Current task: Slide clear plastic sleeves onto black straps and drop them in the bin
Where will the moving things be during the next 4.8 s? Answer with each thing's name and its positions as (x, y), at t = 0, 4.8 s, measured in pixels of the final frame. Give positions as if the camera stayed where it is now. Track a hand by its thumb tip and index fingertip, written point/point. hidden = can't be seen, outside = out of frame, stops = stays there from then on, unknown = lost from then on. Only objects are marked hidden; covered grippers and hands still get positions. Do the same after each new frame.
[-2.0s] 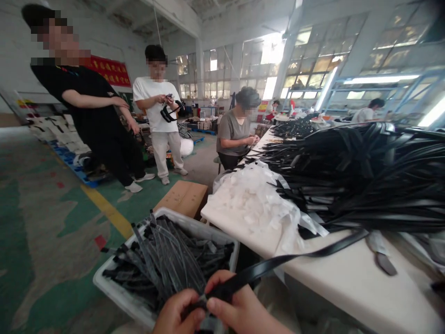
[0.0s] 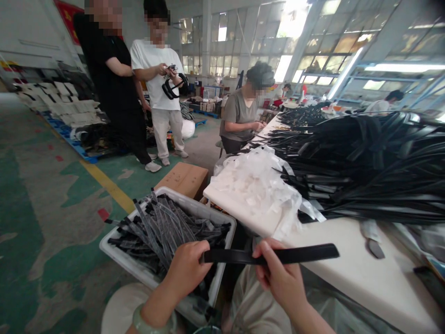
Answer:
left hand: (205, 256)/(203, 264) (245, 261)/(236, 273)
right hand: (262, 243)/(256, 257) (356, 248)/(356, 262)

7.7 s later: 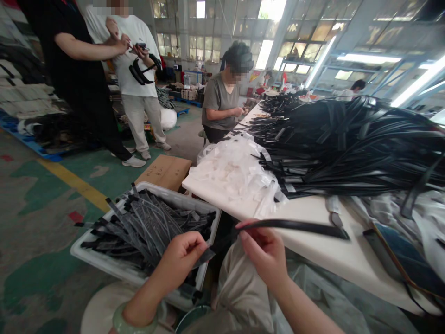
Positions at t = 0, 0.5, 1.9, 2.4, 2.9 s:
black strap: (240, 229) (211, 241) (98, 207) (141, 232) hidden
clear plastic sleeve: (198, 260) (195, 253) (98, 207) (141, 232) hidden
left hand: (210, 242)/(204, 258) (206, 234)/(202, 248) (70, 152)/(66, 140) unknown

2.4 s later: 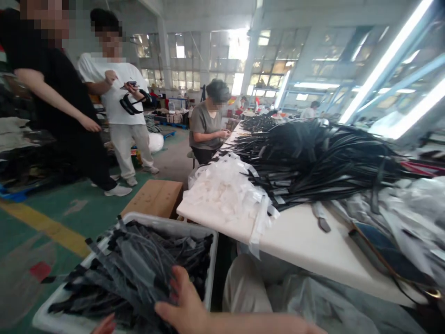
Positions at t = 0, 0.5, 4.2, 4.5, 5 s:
black strap: hidden hidden (326, 190) (320, 212) (280, 254)
clear plastic sleeve: (260, 225) (260, 225) hidden (215, 300) (212, 314)
right hand: (158, 313)/(168, 273) (257, 206)/(245, 197) (309, 184)/(310, 189) (299, 249)/(302, 262) (228, 290)/(238, 314)

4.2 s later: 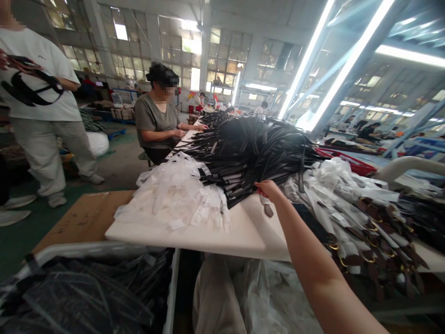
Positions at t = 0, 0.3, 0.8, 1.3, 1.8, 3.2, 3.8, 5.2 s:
black strap: (268, 182) (259, 209) (219, 271) (215, 270) (223, 302) outside outside (6, 325)
clear plastic sleeve: hidden outside outside outside outside outside outside (2, 321)
right hand: (255, 178)/(256, 183) (242, 254)/(247, 264) outside outside outside (187, 332)/outside (159, 317)/outside (18, 321)/(27, 329)

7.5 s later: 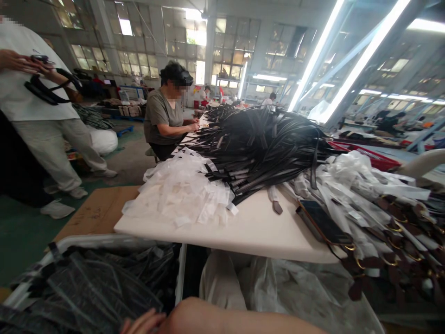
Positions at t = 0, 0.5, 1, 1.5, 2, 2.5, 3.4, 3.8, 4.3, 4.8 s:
black strap: (259, 185) (258, 184) (258, 185) (195, 242) (189, 253) (193, 252) (200, 266) (217, 256) (221, 272) (226, 273)

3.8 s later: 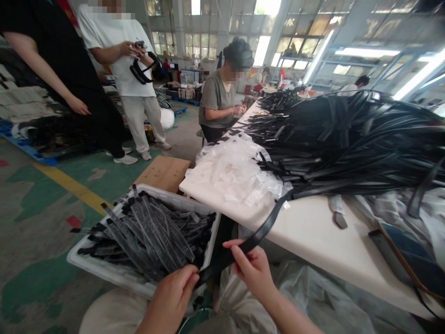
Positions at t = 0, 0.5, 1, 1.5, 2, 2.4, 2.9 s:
black strap: (259, 235) (264, 249) (267, 253) (239, 261) (261, 262) (266, 309) (275, 288)
clear plastic sleeve: (191, 286) (193, 285) (187, 291) (160, 292) (138, 295) (133, 285) (138, 285)
left hand: (198, 275)/(201, 283) (199, 291)/(207, 266) (182, 281)/(189, 284) (181, 272)/(183, 289) (190, 288)/(185, 282) (198, 282)/(192, 290) (186, 266)/(183, 282)
right hand: (232, 245)/(223, 248) (193, 293)/(195, 297) (197, 285)/(197, 290) (237, 249)/(229, 256) (256, 249)/(247, 257) (226, 307)/(229, 303) (260, 285)/(250, 297)

